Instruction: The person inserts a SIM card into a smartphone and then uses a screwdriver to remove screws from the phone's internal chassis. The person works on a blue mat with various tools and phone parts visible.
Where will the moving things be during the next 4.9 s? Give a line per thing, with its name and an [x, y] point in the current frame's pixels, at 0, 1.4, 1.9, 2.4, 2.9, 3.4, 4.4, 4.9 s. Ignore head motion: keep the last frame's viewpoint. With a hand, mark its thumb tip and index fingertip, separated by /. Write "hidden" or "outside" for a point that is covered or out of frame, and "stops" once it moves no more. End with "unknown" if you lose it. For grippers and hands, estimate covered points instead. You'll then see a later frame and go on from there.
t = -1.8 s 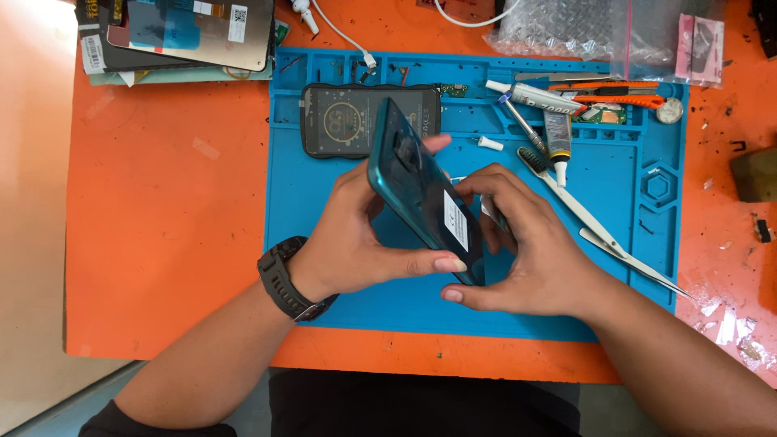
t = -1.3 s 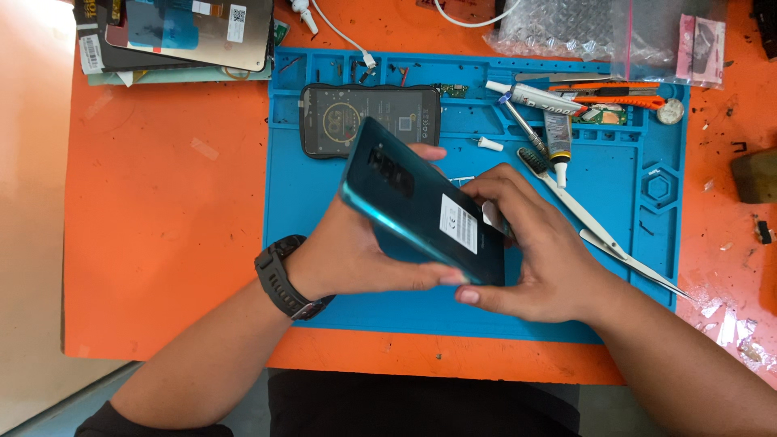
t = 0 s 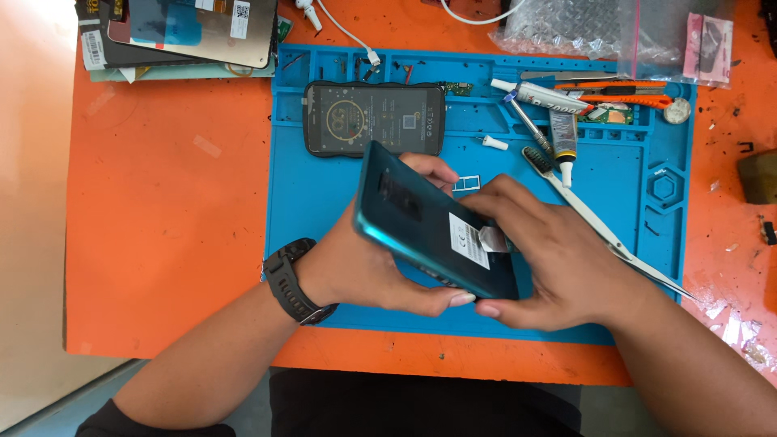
smartphone: [435, 225] [418, 236] [411, 245] [395, 250] [395, 242] [394, 238] [386, 228] [382, 232]
flat metal pry tool: [504, 243] [501, 200] [491, 206] [492, 222] [501, 223] [516, 208] [490, 227] [488, 229]
left hand: [458, 297]/[454, 175] [466, 234]/[442, 158] [459, 243]/[444, 175] [439, 260]/[443, 193] [428, 277]/[446, 159] [421, 270]/[446, 175] [417, 261]/[429, 185] [415, 268]/[434, 183]
right hand: [475, 309]/[457, 205] [484, 198]/[479, 214] [475, 200]/[465, 214] [468, 217]/[470, 233] [477, 226]/[467, 233] [484, 200]/[476, 213] [457, 218]/[459, 238] [456, 219]/[460, 227]

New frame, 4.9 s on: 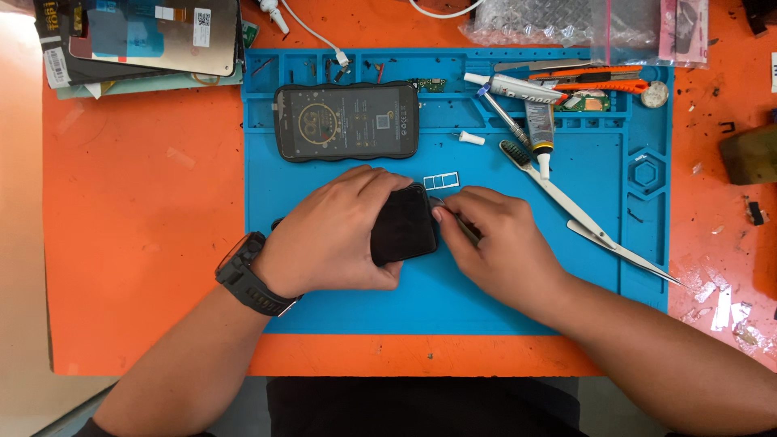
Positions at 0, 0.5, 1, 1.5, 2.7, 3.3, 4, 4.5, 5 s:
smartphone: [362, 234] [365, 243] [376, 256] [359, 220] [419, 238] [417, 247] [414, 254] [414, 268] [404, 248]
teal phone back cover: hidden hidden hidden [360, 221] [418, 239] [416, 248] [414, 254] [416, 247] [413, 175]
flat metal pry tool: [466, 226] [475, 219] [496, 217] [504, 168] [485, 166] stops
left hand: [398, 268]/[411, 181] [397, 280]/[422, 198] [402, 300]/[435, 214] [360, 208]/[393, 134] [401, 286]/[425, 196] [396, 300]/[418, 212] [388, 305]/[422, 220] [384, 294]/[412, 222] [362, 180]/[366, 153]
right hand: [435, 217]/[440, 224] [441, 214]/[442, 219] [455, 219]/[452, 212] [482, 169]/[485, 154] [443, 278]/[441, 203] [442, 289]/[430, 214] [450, 298]/[429, 218] [451, 285]/[437, 238] [497, 170]/[513, 133]

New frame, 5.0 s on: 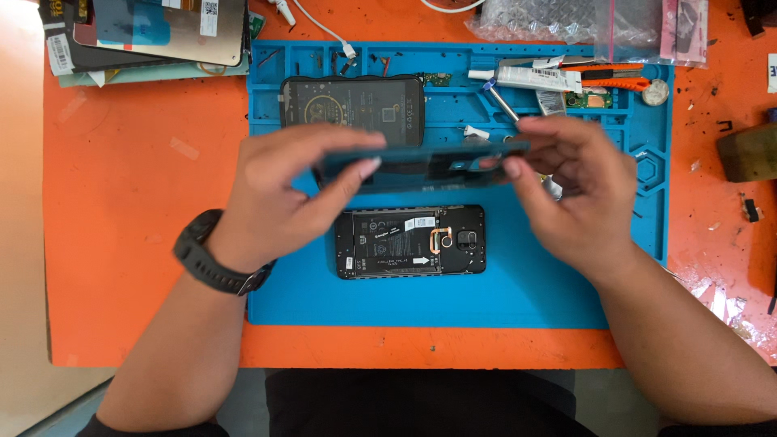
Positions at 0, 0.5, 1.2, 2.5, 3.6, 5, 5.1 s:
teal phone back cover: [422, 168] [340, 79] [262, 177] [285, 176] stops
white SIM card tray: [445, 175] [445, 175] [446, 176] [394, 197] [301, 185] stops
silver screwdriver with blue cap: [507, 109] [507, 109] [507, 109] [507, 109] [507, 109] [583, 97] [613, 128]
left hand: [374, 171]/[378, 144] [271, 75]/[265, 45] [239, 221]/[216, 183] [245, 92]/[242, 98] [386, 294]/[403, 215] stops
right hand: [505, 164]/[522, 127] [508, 152]/[523, 116] [462, 185]/[461, 165] [410, 199]/[407, 195] [549, 219]/[570, 189] [564, 112]/[557, 106] [582, 128]/[617, 115]

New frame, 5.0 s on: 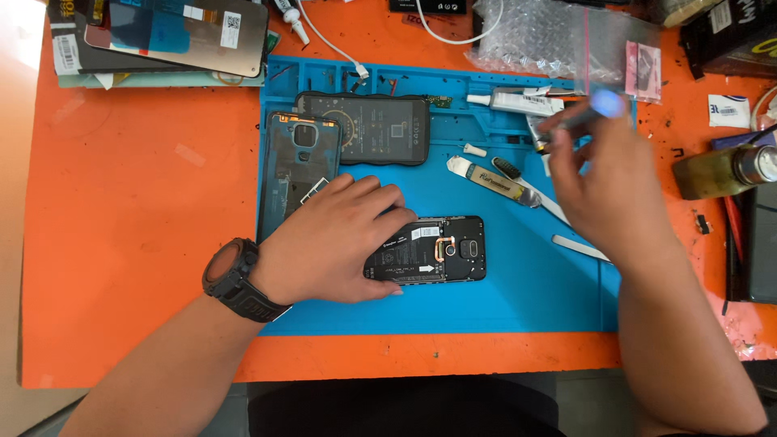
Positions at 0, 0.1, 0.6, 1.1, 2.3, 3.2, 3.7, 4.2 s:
silver screwdriver with blue cap: [578, 119] [611, 143] [553, 163] [559, 166] [535, 189] stops
left hand: [400, 298]/[413, 223] [400, 297]/[415, 222] [410, 290]/[437, 228] [417, 301]/[447, 204] [206, 133]/[213, 143] [203, 102]/[213, 80] [405, 300]/[428, 220] [401, 289]/[427, 227]
right hand: [558, 132]/[551, 127] [577, 145]/[610, 134] [523, 169]/[574, 140] [530, 172]/[589, 145] [509, 196]/[573, 176] [505, 198]/[566, 173] [507, 198]/[561, 168] [505, 214]/[567, 174]

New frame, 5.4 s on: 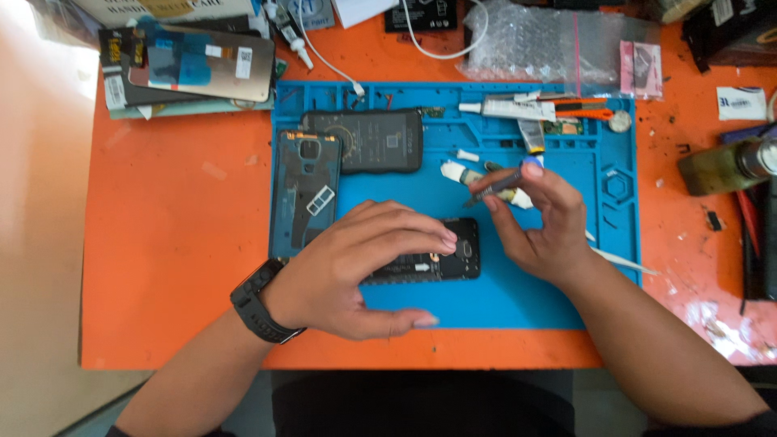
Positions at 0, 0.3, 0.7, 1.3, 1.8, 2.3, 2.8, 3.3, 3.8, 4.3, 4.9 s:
silver screwdriver with blue cap: [500, 185] [490, 188] [497, 204] [474, 207] [471, 206] [455, 218] [454, 210] [459, 208] [450, 213] [451, 214] [462, 211]
left hand: [432, 321]/[452, 250] [444, 283]/[449, 250] [415, 294]/[421, 221] [413, 290]/[428, 226] [414, 291]/[429, 227] [413, 292]/[424, 227] [413, 291]/[427, 228] stops
right hand: [487, 204]/[521, 168] [475, 207]/[498, 177] [481, 225]/[522, 186] [461, 229]/[494, 195] [461, 228]/[491, 195] [457, 238]/[467, 214] [460, 228]/[465, 200] [472, 219]/[476, 195] [453, 236]/[461, 203] [454, 225]/[459, 203] [472, 215]/[474, 201]

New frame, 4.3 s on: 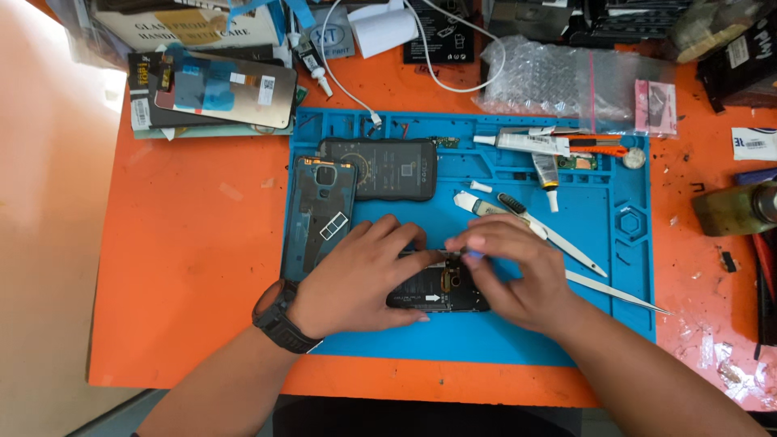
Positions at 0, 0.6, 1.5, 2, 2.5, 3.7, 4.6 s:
silver screwdriver with blue cap: [464, 250] [475, 248] [468, 240] [486, 229] [487, 222] [517, 243] [499, 261]
left hand: [423, 321]/[440, 254] [422, 319]/[442, 255] [431, 324]/[439, 258] [447, 278]/[428, 261] [438, 263]/[445, 244] [437, 324]/[444, 252] [438, 323]/[445, 253]
right hand: [466, 260]/[472, 241] [484, 251]/[488, 240] [455, 255]/[475, 225] [474, 244]/[520, 193] [477, 237]/[524, 187] [494, 253]/[530, 230] [496, 277]/[507, 256]

